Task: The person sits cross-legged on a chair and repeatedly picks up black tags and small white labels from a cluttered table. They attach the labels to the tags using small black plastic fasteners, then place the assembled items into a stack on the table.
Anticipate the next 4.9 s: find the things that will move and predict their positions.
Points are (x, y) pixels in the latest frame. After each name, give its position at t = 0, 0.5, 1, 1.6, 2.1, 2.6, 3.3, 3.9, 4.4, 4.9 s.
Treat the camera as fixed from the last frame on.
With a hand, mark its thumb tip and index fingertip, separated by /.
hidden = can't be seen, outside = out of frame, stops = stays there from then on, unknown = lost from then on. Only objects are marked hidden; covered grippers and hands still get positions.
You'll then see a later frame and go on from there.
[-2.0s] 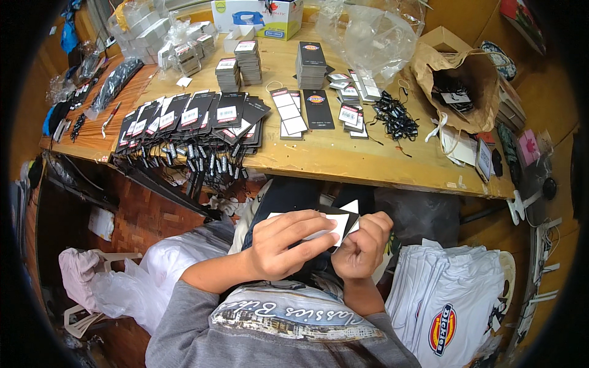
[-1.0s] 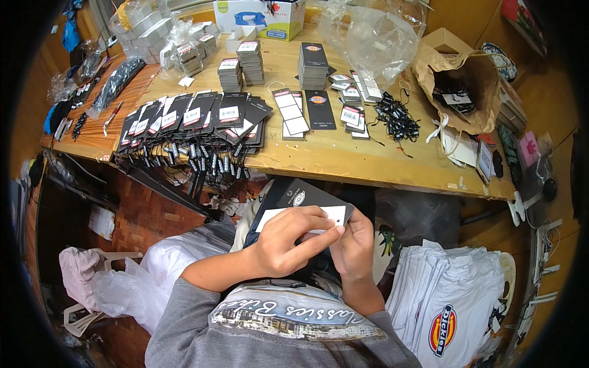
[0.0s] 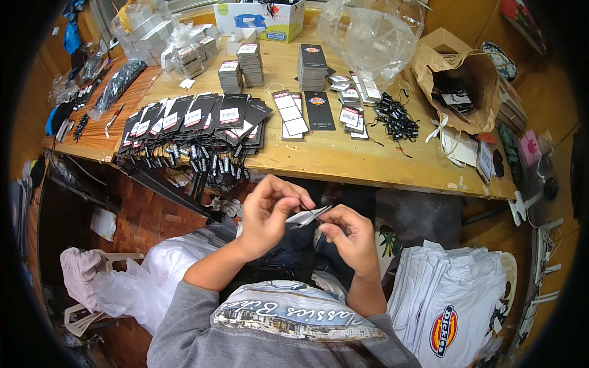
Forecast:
black and white hang tag set with string: (306, 218) (321, 224) (312, 221) (318, 215) (276, 265) (175, 136) (189, 111) stops
long white label tag: (291, 114) (291, 114) (291, 114) (291, 114) (291, 114) (291, 114) (293, 115) (292, 88) (289, 134) (274, 183)
black Dickies tag: (319, 110) (319, 110) (319, 110) (319, 110) (319, 110) (319, 110) (321, 112) (323, 122) (270, 118) (252, 164)
left hand: (298, 195)/(292, 197) (293, 193)/(303, 189) (324, 226)/(321, 205) (326, 234)/(319, 200) (293, 268)/(308, 272) (170, 158)/(170, 147) (289, 118)/(270, 88) (283, 76)/(276, 60) (262, 97)/(262, 98) (242, 143)/(247, 130)
right hand: (321, 227)/(324, 220) (345, 226)/(346, 218) (343, 223)/(342, 217) (332, 230)/(329, 225) (321, 240)/(322, 236) (267, 263)/(254, 254) (321, 126)/(328, 94) (325, 107)/(331, 94) (295, 58)/(307, 51) (303, 66)/(323, 47)

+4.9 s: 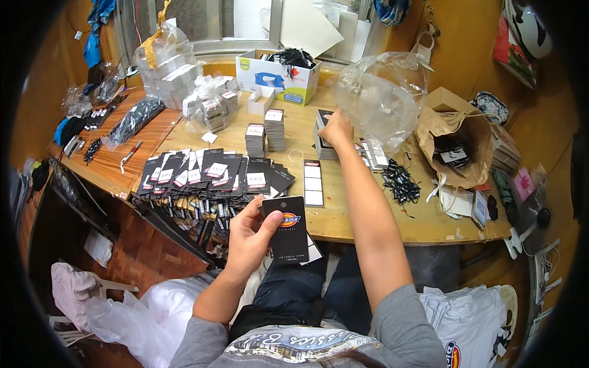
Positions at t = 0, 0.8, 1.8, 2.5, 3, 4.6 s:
long white label tag: (308, 248) (317, 281) (299, 248) (335, 282) (335, 272) (334, 283)
black Dickies tag: (287, 230) (297, 255) (318, 223) (336, 247) (348, 246) (354, 260)
small white barcode label: (365, 183) (365, 183) (365, 183) (372, 177) (346, 237) (353, 252)
small stack of black Dickies tags: (327, 124) (341, 181) (349, 181) (349, 187) stops
left hand: (280, 212)/(282, 199) (287, 233)/(293, 226) (321, 201)/(317, 200) (329, 225)/(338, 222) (341, 238)/(345, 232) (352, 251)/(355, 247)
right hand: (321, 133)/(339, 114) (329, 195)/(356, 169) (339, 200)/(348, 178) (372, 166)/(377, 170) (352, 234)/(358, 235) (438, 220)/(437, 217)

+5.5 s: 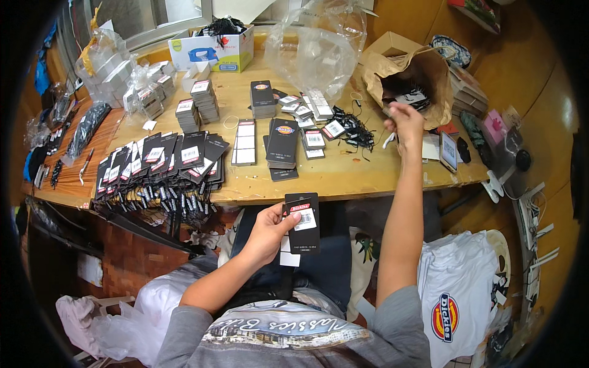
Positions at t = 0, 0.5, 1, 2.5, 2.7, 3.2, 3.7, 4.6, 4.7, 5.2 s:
long white label tag: (288, 253) (288, 255) (289, 256) (287, 254) (283, 254) (273, 256) (266, 277) (244, 264) (249, 267) (272, 270)
black Dickies tag: (303, 224) (303, 226) (306, 229) (305, 228) (313, 219) (288, 238) (286, 261) (255, 237) (262, 239) (277, 245)
small white barcode label: (303, 216) (303, 219) (306, 222) (306, 222) (315, 216) (291, 231) (289, 254) (254, 225) (262, 229) (276, 237)
bunch of black string fasteners: (354, 130) (363, 103) (368, 129) stops
black string fastener: hidden hidden (386, 108) (387, 93) (329, 155) (268, 202) (303, 211) (349, 222) (354, 224) (373, 229)
left hand: (300, 217)/(305, 210) (300, 218)/(306, 212) (304, 220)/(310, 214) (302, 221)/(308, 213) (311, 214)/(317, 204) (286, 229)/(294, 221) (282, 250)/(291, 244) (250, 224)/(257, 218) (257, 226)/(263, 220) (277, 233)/(279, 224)
right hand: (384, 111)/(386, 106) (377, 91)/(377, 80) (391, 105)/(386, 93) (382, 74)/(381, 76) (335, 158)/(338, 152) (305, 233)/(293, 206) (282, 261)/(274, 238) (379, 224)/(379, 222) (395, 223)/(392, 223) (398, 218)/(394, 215)

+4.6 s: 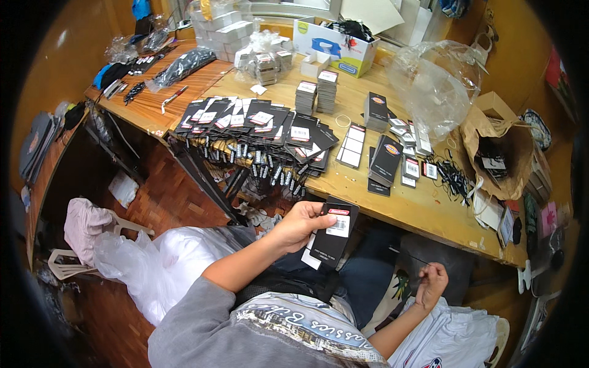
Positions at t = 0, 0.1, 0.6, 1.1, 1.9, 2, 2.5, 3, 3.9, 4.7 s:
long white label tag: (311, 254) (313, 259) (324, 269) (321, 260) (349, 242) (349, 242) (353, 244) (361, 246) (358, 253) (342, 265)
black Dickies tag: (333, 234) (337, 238) (340, 248) (341, 243) (349, 242) (349, 242) (353, 244) (361, 247) (359, 253) (343, 265)
small white barcode label: (339, 223) (343, 229) (343, 241) (349, 244) (355, 248) (356, 248) (357, 252) (358, 255) (360, 254) (351, 260)
black string fastener: (407, 255) (411, 258) (428, 269) (357, 258) (361, 252) (360, 252) (364, 247) (366, 252) (363, 250) (357, 255)
left hand: (336, 220)/(342, 217) (340, 225)/(346, 221) (346, 238)/(349, 231) (348, 243)/(348, 235) (353, 249)/(353, 237) (353, 250)/(354, 238) (350, 255)/(361, 241) (349, 254)/(365, 237) (349, 247)/(350, 245) (351, 254)/(354, 252)
right hand: (431, 267)/(431, 265) (445, 271)/(442, 271) (452, 267)/(449, 264) (359, 252)/(362, 246) (359, 251)/(365, 253) (359, 251)/(365, 253) (365, 247)/(368, 248) (366, 254)/(373, 253) (358, 258)/(368, 258) (354, 258)/(363, 257)

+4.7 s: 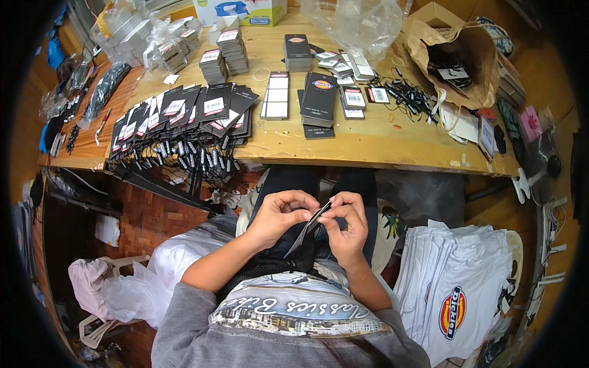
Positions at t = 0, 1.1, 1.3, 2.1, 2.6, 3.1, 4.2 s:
long white label tag: (306, 230) (309, 203) (308, 217) (305, 225) (303, 229) (299, 234) (103, 134)
black Dickies tag: (307, 230) (310, 218) (310, 218) (307, 225) (305, 230) (306, 238) (103, 130)
small white barcode label: (315, 222) (319, 220) (314, 219) hidden hidden hidden (102, 140)
black string fastener: (319, 213) (323, 209) (326, 212) (322, 213) (320, 219) (318, 224) (98, 160)
left hand: (312, 215)/(315, 211) (285, 195)/(280, 197) (292, 197)/(289, 197) (310, 215)/(312, 201) (311, 220)/(311, 199) (314, 225)/(314, 207) (107, 159)/(102, 153)
right hand: (317, 218)/(327, 214) (337, 213)/(335, 203) (335, 212)/(331, 204) (329, 215)/(327, 207) (327, 216)/(325, 211) (324, 221)/(321, 217) (191, 240)/(177, 235)

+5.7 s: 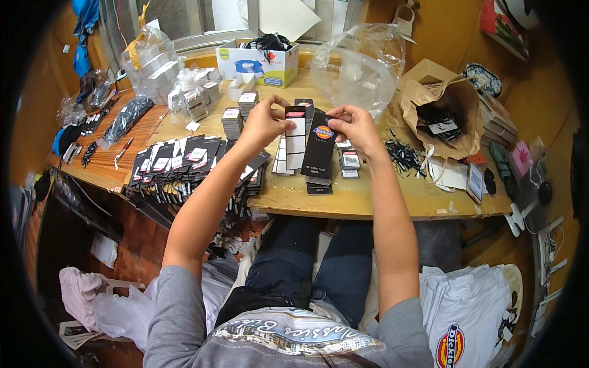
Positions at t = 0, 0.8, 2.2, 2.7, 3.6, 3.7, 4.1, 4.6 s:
long white label tag: (295, 138) (285, 205) (304, 244) (313, 221) (271, 248) (277, 257) (282, 265) (283, 268)
black Dickies tag: (320, 145) (309, 187) (324, 230) (337, 210) (287, 235) (297, 250) (302, 256) (300, 258)
small white barcode label: (350, 160) (350, 152) (328, 221) (347, 196) (288, 221) (301, 237) (305, 244) (303, 240)
black string fastener: hidden hidden (401, 149) (409, 122) (357, 251) (356, 243) (322, 264) (370, 246)
left hand: (292, 125)/(287, 108) (303, 163)/(308, 160) (324, 218)/(325, 209) (340, 191)/(346, 181) (283, 218)/(288, 211) (294, 232)/(299, 226) (300, 240)/(307, 235) (297, 237)/(304, 231)
right hand: (326, 125)/(328, 116) (353, 156)/(360, 144) (400, 139)/(399, 142) (412, 110)/(411, 107) (360, 249)/(354, 244) (359, 251)/(356, 237) (329, 263)/(324, 258) (384, 247)/(383, 246)

